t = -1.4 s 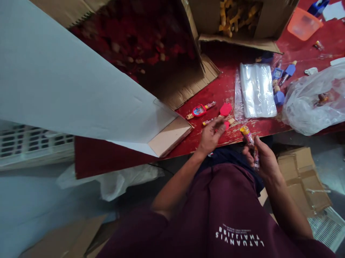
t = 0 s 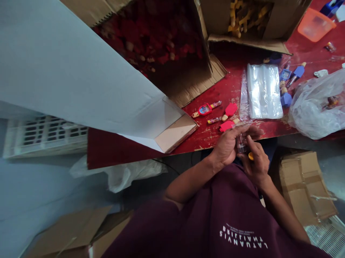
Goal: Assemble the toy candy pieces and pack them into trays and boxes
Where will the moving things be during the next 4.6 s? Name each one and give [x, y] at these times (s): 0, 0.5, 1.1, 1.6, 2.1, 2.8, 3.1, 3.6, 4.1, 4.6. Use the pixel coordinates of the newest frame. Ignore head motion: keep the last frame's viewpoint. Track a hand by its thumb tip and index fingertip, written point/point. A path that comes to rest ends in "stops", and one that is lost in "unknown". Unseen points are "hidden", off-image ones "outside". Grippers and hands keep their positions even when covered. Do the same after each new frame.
clear candy tube with yellow cap: [241, 142] [246, 146] [250, 155] [250, 157] [255, 147] [249, 155] [250, 159] [254, 149] [242, 142] [249, 134]
left hand: [252, 125]/[257, 132] [263, 130]/[268, 142] [267, 158]/[277, 167] [266, 162]/[275, 170] [276, 148]/[282, 158] [275, 164]/[280, 177] [272, 168]/[279, 178] [283, 152]/[284, 165] [227, 133]/[237, 133] [230, 129]/[228, 120]
right hand: [239, 154]/[249, 137] [246, 160]/[252, 142] [251, 166]/[257, 157] [249, 170]/[255, 162] [253, 162]/[261, 151] [251, 171]/[258, 166] [250, 172]/[258, 167] [253, 164]/[263, 154] [246, 151]/[244, 143] [251, 138]/[251, 133]

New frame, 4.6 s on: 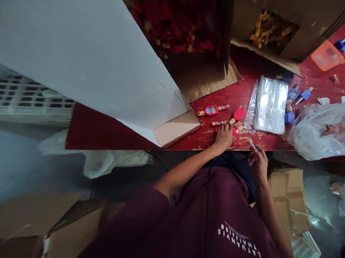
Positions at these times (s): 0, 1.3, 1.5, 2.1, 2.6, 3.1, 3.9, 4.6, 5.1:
red toy body with beige tip: [234, 131] [236, 142] [241, 140] [234, 141] [229, 139] [233, 144] [231, 142] [230, 142] [228, 140]
clear candy tube with yellow cap: [252, 145] [244, 160] [243, 162] [245, 160] [248, 160] [247, 162] [246, 161] [242, 159] [242, 158]
left hand: [233, 136]/[233, 127] [244, 150]/[241, 139] [249, 147]/[246, 134] [241, 148]/[238, 132] [240, 140]/[236, 130] [244, 145]/[239, 136] [240, 144]/[237, 137] [240, 143]/[234, 140] [239, 141]/[235, 137]
right hand: [254, 150]/[254, 145] [247, 168]/[248, 161] [243, 169]/[248, 161] [245, 168]/[249, 161] [249, 167]/[250, 159] [250, 168]/[249, 160] [252, 164]/[245, 162] [240, 165]/[243, 157] [239, 164]/[242, 155]

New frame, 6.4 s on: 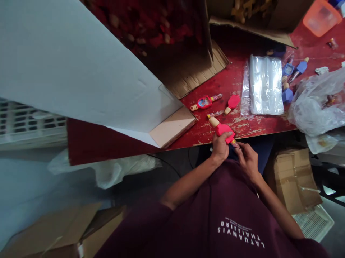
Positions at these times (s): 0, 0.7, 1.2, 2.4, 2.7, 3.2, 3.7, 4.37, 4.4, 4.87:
red toy body with beige tip: [224, 133] [236, 119] stops
red toy body with beige tip: [233, 102] [233, 102] [248, 99] [243, 151] [243, 157] [244, 160] [243, 162] [239, 157] [239, 157] [230, 145]
clear candy tube with yellow cap: [236, 145] [247, 124] stops
clear candy tube with yellow cap: hidden hidden [273, 148] [257, 154] [256, 160] [256, 164] [253, 165] [251, 160] [250, 160] [241, 145]
left hand: [232, 132]/[229, 129] [226, 106]/[227, 98] [246, 105]/[245, 94] [248, 160]/[242, 154] [247, 165]/[239, 160] [247, 169]/[240, 163] [240, 168]/[241, 160] [237, 163]/[238, 155] [237, 163]/[237, 155] [227, 148]/[230, 140]
right hand: [235, 149]/[235, 144] [248, 128]/[253, 121] [279, 134]/[270, 131] [257, 158]/[252, 150] [255, 165]/[251, 154] [258, 170]/[251, 159] [253, 161]/[252, 173] [250, 165]/[246, 158] [250, 165]/[246, 157] [242, 149]/[241, 140]

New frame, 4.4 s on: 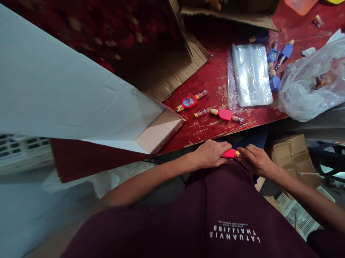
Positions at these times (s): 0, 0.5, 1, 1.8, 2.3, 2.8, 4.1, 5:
red toy body with beige tip: [229, 153] [221, 141] [204, 123] [199, 122] stops
red toy body with beige tip: hidden hidden hidden hidden [189, 81] [217, 138] [222, 160] [229, 159]
clear candy tube with yellow cap: [240, 154] [231, 140] [214, 120] stops
clear candy tube with yellow cap: [202, 113] [202, 113] [202, 113] [210, 103] [234, 106] [235, 136] [237, 162] [243, 160]
left hand: [228, 159]/[228, 151] [218, 144]/[221, 136] [206, 124]/[203, 113] unknown
right hand: [239, 159]/[236, 152] [231, 144]/[230, 135] [313, 87]/[310, 81] [211, 105]/[210, 103] [233, 110]/[229, 106] [236, 141]/[231, 132] [240, 167]/[232, 161] [246, 165]/[238, 158]

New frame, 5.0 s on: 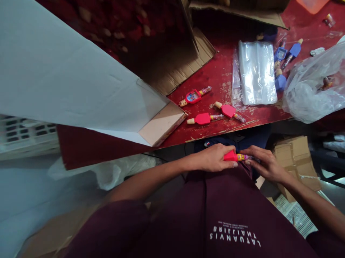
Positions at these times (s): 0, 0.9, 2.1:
red toy body with beige tip: [230, 156] [232, 160] [224, 146]
clear candy tube with yellow cap: [245, 157] [241, 157] [239, 148]
left hand: [238, 165]/[232, 160] [233, 164]/[231, 158] [217, 149]/[221, 141]
right hand: [247, 162]/[239, 155] [241, 154]/[244, 165] [236, 149]/[234, 150]

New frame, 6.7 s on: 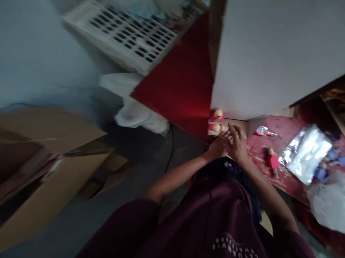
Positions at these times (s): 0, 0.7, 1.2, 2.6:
red toy body with beige tip: [273, 161] [262, 151] [219, 147] [212, 133]
right hand: [228, 136]/[227, 125] [257, 156]/[260, 146] [223, 151]/[214, 144] [218, 137]/[229, 131]

